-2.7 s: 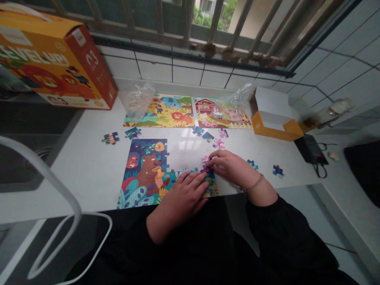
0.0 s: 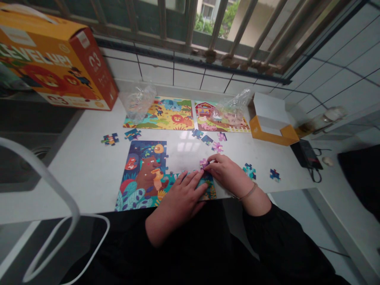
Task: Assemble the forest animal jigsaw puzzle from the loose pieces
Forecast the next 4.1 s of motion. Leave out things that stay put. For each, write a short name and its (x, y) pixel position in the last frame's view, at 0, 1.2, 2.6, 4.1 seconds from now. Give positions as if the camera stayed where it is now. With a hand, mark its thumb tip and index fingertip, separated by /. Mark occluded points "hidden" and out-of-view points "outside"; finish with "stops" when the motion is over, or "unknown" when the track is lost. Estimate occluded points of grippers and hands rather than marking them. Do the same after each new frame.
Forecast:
pink patterned puzzle piece: (217, 146) (221, 152) (192, 157) (194, 157)
right hand: (209, 169)/(204, 171) (220, 153)/(223, 151) (195, 154)/(196, 154) (223, 144)/(222, 142)

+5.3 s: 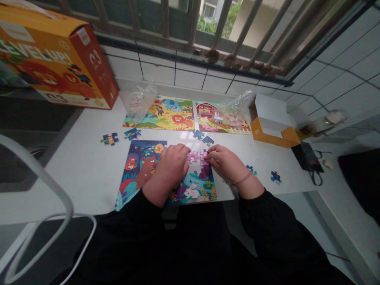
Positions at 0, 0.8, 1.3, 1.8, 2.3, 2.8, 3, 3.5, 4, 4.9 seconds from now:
pink patterned puzzle piece: (192, 157) (194, 160) (194, 161) (193, 162) (193, 165) hidden hidden hidden hidden hidden
left hand: (186, 161)/(191, 156) (193, 165)/(194, 160) (193, 168)/(194, 161) (191, 164)/(196, 161) (190, 164)/(198, 163) (201, 172)/(207, 167) (201, 175)/(207, 167) stops
right hand: (208, 160)/(204, 161) (209, 168)/(197, 160) (213, 170)/(199, 160) (213, 162)/(206, 157) stops

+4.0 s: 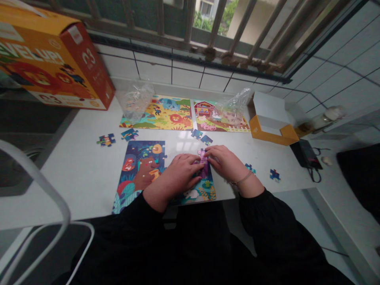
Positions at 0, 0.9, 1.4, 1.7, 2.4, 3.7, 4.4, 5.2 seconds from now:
teal and pink puzzle piece: hidden hidden hidden hidden (231, 171) (194, 168) stops
left hand: (199, 178)/(205, 167) (200, 178)/(205, 168) (200, 178)/(204, 166) (200, 178)/(205, 166) (199, 175)/(203, 163) (181, 157)/(185, 151) (182, 153)/(187, 152) (183, 154)/(188, 155)
right hand: (209, 159)/(204, 158) (209, 159)/(203, 160) (210, 162)/(206, 163) (220, 164)/(212, 159) (234, 179)/(235, 171) (200, 173)/(196, 168) (200, 180)/(191, 171) (198, 182)/(191, 172)

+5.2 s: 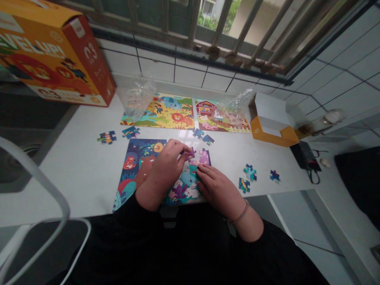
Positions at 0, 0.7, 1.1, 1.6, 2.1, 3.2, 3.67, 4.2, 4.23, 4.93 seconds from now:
teal puzzle piece with yellow figure: (245, 185) (245, 185) (245, 185) (245, 185) hidden (236, 176) (233, 173) (186, 139) (182, 139) (178, 140)
left hand: (185, 153)/(190, 154) (188, 156)/(192, 153) (192, 165)/(197, 161) (191, 165)/(197, 160) (193, 166)/(198, 160) (191, 167)/(197, 160) (192, 167)/(198, 161) (193, 157)/(190, 161) (197, 161)/(192, 167) (195, 191)/(191, 187)
right hand: (199, 181)/(193, 171) (196, 164)/(195, 156) (197, 163)/(194, 158) (198, 162)/(196, 161) (213, 165)/(210, 163) (237, 183)/(240, 174) (234, 175)/(232, 172) (190, 141)/(188, 138) (186, 140)/(185, 137) (181, 144)/(183, 141)

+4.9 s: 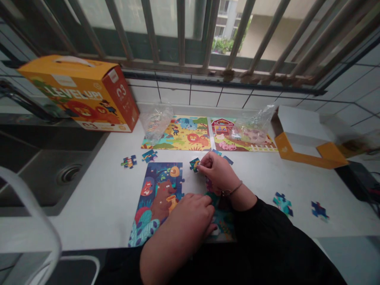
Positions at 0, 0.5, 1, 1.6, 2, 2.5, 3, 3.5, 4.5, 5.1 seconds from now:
teal puzzle piece with yellow figure: (195, 165) (198, 166) (193, 168) (188, 169) (187, 168) (187, 168) (184, 199) (182, 197) (178, 210) (178, 210)
navy and green puzzle piece: (150, 156) (148, 154) (151, 156) (153, 151) (170, 157) (174, 159) (177, 165) (169, 168) stops
blue leafy puzzle piece: (217, 153) (217, 153) (217, 153) (217, 153) (217, 153) (217, 153) (217, 153) (217, 153) (195, 164) (191, 171)
left hand: (216, 227)/(211, 220) (166, 170)/(165, 168) (155, 159)/(151, 152) (160, 155)/(157, 152) (177, 161)/(176, 155) (177, 161)/(181, 156) (178, 167)/(180, 162) (169, 169)/(172, 167) (171, 169)/(169, 167) (171, 169)/(169, 168)
right hand: (198, 167)/(201, 164) (201, 165)/(201, 161) (195, 167)/(195, 163) (192, 168)/(191, 163) (190, 167)/(191, 164) (188, 168)/(190, 164) (188, 199)/(187, 193) (183, 189)/(186, 187) (198, 163)/(198, 159) (192, 166)/(189, 166)

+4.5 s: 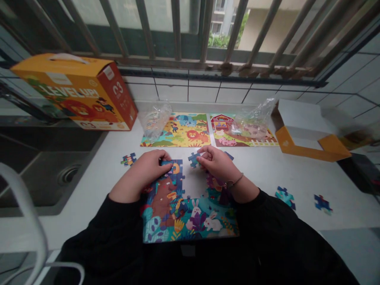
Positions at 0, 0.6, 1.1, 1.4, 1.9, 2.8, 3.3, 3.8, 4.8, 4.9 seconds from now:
teal puzzle piece with yellow figure: (180, 205) (180, 205) (180, 205) (180, 205) (180, 205) (180, 202) (202, 167) (200, 167) (198, 171) (198, 171)
blue leafy puzzle piece: (195, 160) (191, 168) (188, 164) stops
left hand: (171, 166)/(169, 164) (171, 166)/(169, 165) (171, 166)/(169, 165) (173, 166)/(171, 165) (173, 162)/(173, 161) (171, 161)/(174, 159) (171, 161)/(173, 161) (172, 162)/(173, 161) (189, 165)/(186, 160) (188, 165)/(186, 159)
right hand: (198, 159)/(198, 155) (192, 163)/(189, 162) (191, 159)/(189, 160) (189, 159)/(188, 159) (186, 166)/(184, 166) (185, 208)/(174, 201) (201, 170)/(197, 168) (201, 170)/(194, 170) (189, 181)/(186, 174) (189, 182)/(186, 173)

